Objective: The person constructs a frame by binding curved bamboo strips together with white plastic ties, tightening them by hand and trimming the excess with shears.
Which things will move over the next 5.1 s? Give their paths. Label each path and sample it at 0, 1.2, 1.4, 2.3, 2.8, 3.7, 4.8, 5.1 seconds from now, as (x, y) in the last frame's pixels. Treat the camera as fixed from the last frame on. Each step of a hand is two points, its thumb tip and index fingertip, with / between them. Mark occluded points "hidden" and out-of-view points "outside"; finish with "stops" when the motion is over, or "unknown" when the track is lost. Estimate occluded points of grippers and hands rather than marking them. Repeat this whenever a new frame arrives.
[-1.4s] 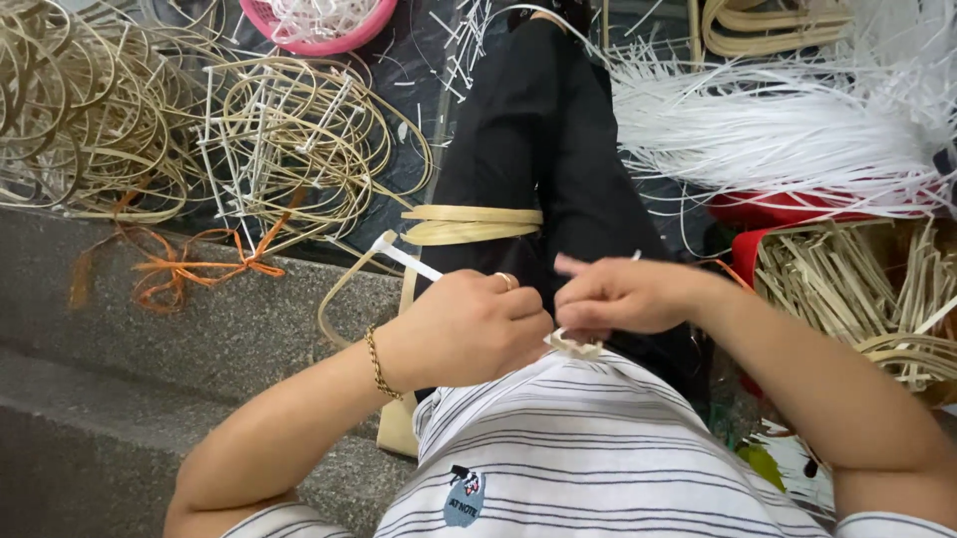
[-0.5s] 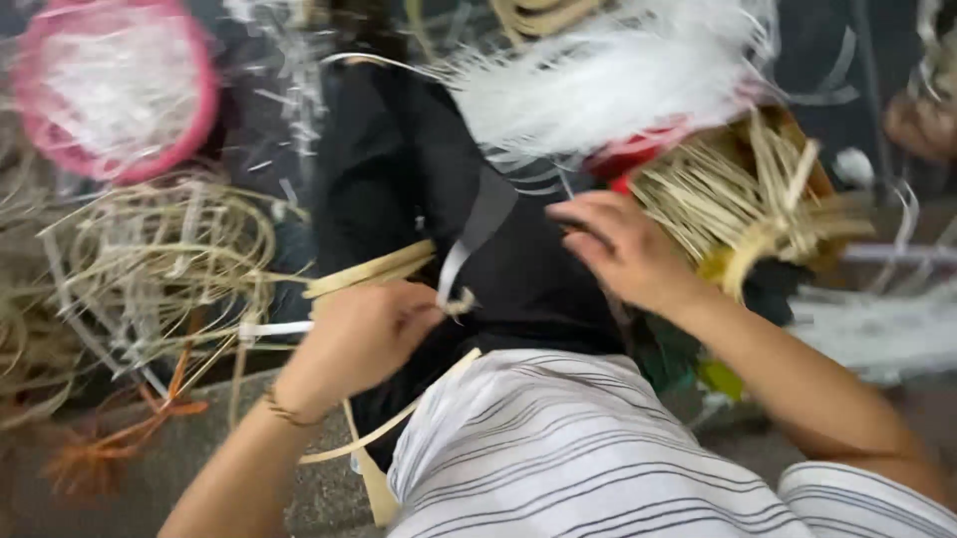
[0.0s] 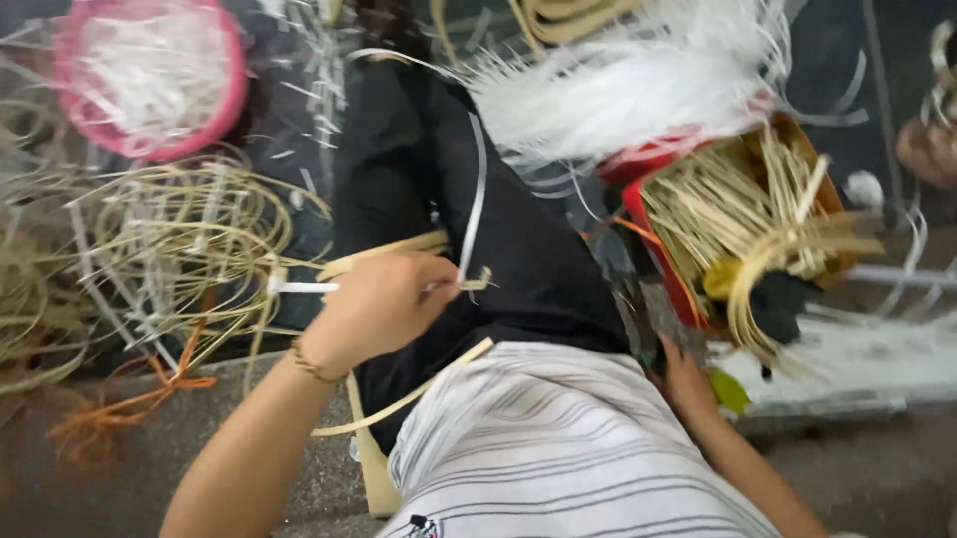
curved bamboo frame with white-wrapped crossbar: (311, 288) (320, 287) (302, 290) (325, 294) (349, 289) (328, 299) (369, 309) (376, 303)
green-handled shears: (644, 344) (623, 299) (664, 360) hidden hidden hidden hidden hidden
thin white plastic strip: (407, 58) (407, 58) (407, 58) (376, 75) (416, 21) hidden hidden hidden
white plastic tie offcut: (480, 149) (458, 132) stops
left hand: (453, 290)/(453, 284) (449, 300)/(452, 298) (427, 291)/(431, 286) (416, 282)/(418, 281) (430, 278)/(439, 276) (417, 280)/(420, 276) (453, 300)/(447, 306) (454, 305)/(445, 309)
right hand: (649, 375)/(665, 332) (620, 326)/(627, 308) (651, 362)/(667, 327) (456, 116)/(454, 95) (582, 27)/(570, 35) (746, 106)/(738, 108) (623, 135)/(651, 90) (425, 132)/(419, 100)

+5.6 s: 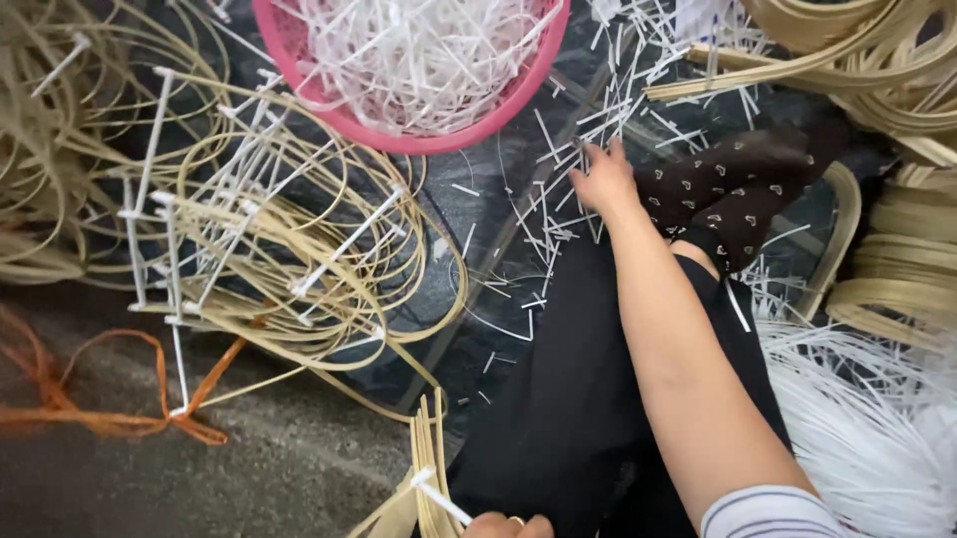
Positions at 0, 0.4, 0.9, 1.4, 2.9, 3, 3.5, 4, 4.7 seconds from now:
curved bamboo frame with white-wrapped crossbar: (446, 505) (448, 502) (454, 501) (493, 479) (448, 496) (460, 497) (560, 471) (610, 460) (622, 477)
long white plastic strip: hidden hidden (620, 222) (740, 230) (826, 502) outside hidden hidden hidden
left hand: (546, 537)/outside outside outside outside (565, 525)/(564, 514) (572, 517)/(569, 504) (586, 468)/(573, 459) (606, 482)/(593, 456) (614, 511)/(599, 471)
right hand: (573, 171)/(593, 139) (518, 211)/(516, 196) (664, 164)/(667, 144) (849, 290)/(846, 269) outside outside outside outside outside

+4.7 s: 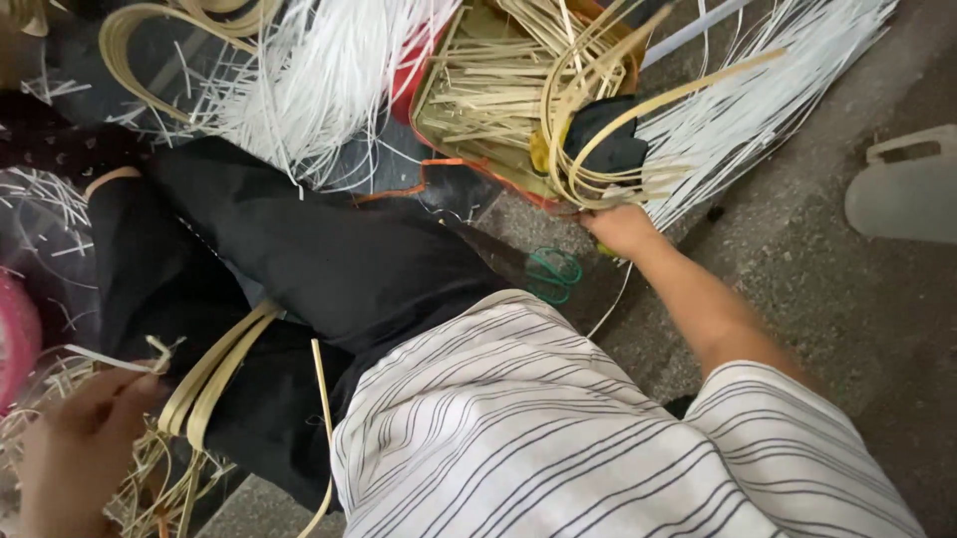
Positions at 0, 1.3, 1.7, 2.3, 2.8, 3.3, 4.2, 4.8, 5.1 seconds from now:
curved bamboo frame with white-wrapped crossbar: (147, 366) outside outside outside outside outside outside outside outside
white plastic binding tie: (619, 291) outside (139, 532) (143, 513) (156, 508) (160, 461) (181, 437) (186, 467) (233, 458)
left hand: (145, 386)/(143, 378) (193, 463)/(196, 442) (221, 459)/(218, 439) (225, 456)/(224, 437) (224, 447)/(218, 433) (213, 445)/(200, 429) (247, 438)/(228, 425) (243, 447)/(238, 447) (264, 445)/(232, 446)
right hand: (595, 228)/(589, 222) (217, 422)/(192, 424) (259, 420)/(217, 444) (246, 397)/(214, 405) (239, 408)/(198, 409) (272, 440)/(232, 454) (224, 417)/(229, 400) (227, 405)/(241, 392) (243, 405)/(277, 403)

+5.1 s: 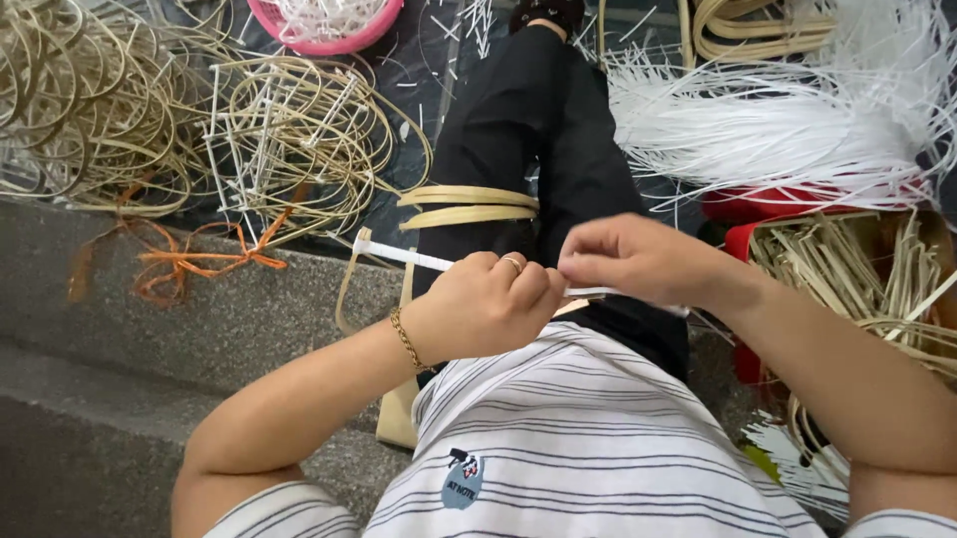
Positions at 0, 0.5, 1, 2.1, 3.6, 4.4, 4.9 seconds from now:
curved bamboo frame with white-wrapped crossbar: (416, 259) (449, 348) (370, 308) (485, 327) (401, 263) (428, 245) (396, 200)
white plastic binding tie: (595, 291) (581, 271) (570, 273) (565, 172) (581, 264) (611, 134) (530, 120)
left hand: (553, 300)/(541, 279) (549, 293)/(547, 289) (558, 301)/(559, 299) (575, 258)/(576, 265) (560, 239)/(562, 234) (572, 265)/(552, 257) (523, 221)/(527, 213)
right hand: (564, 268)/(565, 288) (602, 266)/(601, 269) (577, 268)/(581, 253) (587, 269)/(594, 260) (579, 288)/(601, 280) (579, 198)/(587, 216) (567, 232)/(553, 192)

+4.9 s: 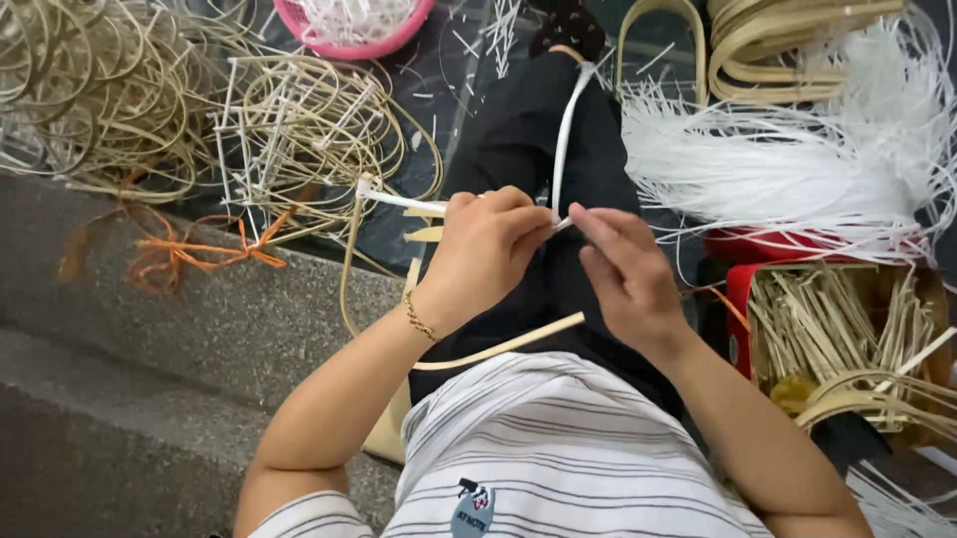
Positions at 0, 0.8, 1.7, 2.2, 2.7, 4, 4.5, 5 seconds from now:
curved bamboo frame with white-wrapped crossbar: (422, 206) (377, 228) (391, 255) (401, 252) (411, 236) (422, 395) (419, 399) (434, 396)
white plastic binding tie: (562, 142) (463, 165) (466, 194) (468, 194) (464, 206) (537, 172) (484, 210) (581, 213)
left hand: (546, 238)/(549, 231) (494, 237)/(508, 226) (517, 275)/(534, 253) (520, 277)/(538, 263) (556, 291)/(539, 258) (534, 311)/(535, 290) (514, 304)/(517, 286) (532, 320)/(546, 303)
right hand: (587, 253)/(578, 213) (548, 285)/(525, 266) (540, 295)/(520, 275) (543, 300)/(522, 280) (536, 302)/(525, 294) (520, 252)/(533, 255) (535, 367)/(507, 335) (552, 259)/(539, 282)

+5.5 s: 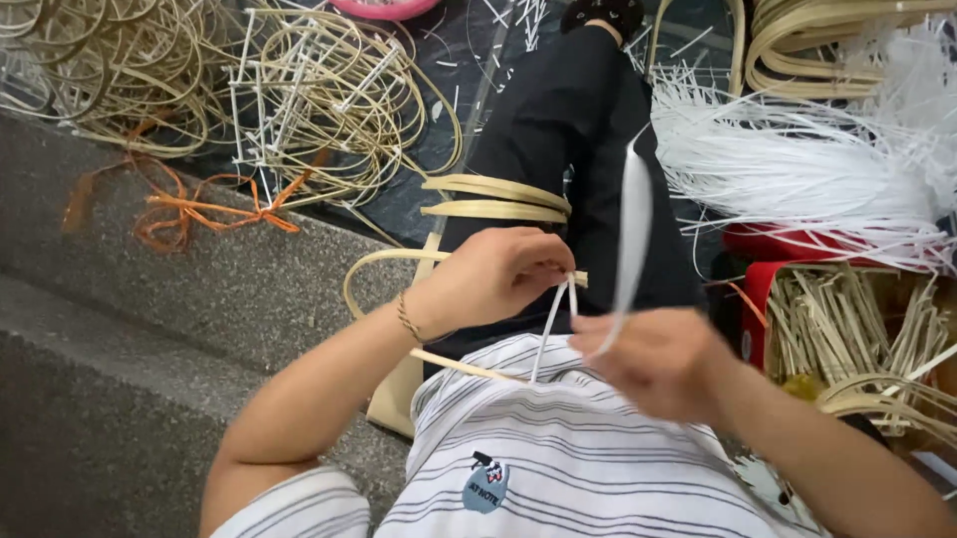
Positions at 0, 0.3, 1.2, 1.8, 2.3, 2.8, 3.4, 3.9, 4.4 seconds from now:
white plastic binding tie: (628, 276) (627, 209) (574, 174) (617, 166) (484, 254) (567, 233) (564, 230) (575, 228) (567, 240)
left hand: (562, 276)/(565, 265) (567, 284)/(554, 267) (557, 274)/(559, 253) (562, 262)/(557, 253) (573, 246)/(558, 233) (553, 244)/(561, 234) (571, 251)/(557, 240) (569, 248)/(552, 233) (547, 247)/(560, 230)
right hand: (595, 340)/(589, 333) (607, 296)/(584, 280) (592, 339)/(573, 319) (619, 149)/(599, 125) (583, 193)/(577, 172) (578, 240)/(574, 214) (573, 238)/(578, 215) (566, 221)/(554, 236) (555, 227)/(564, 223)

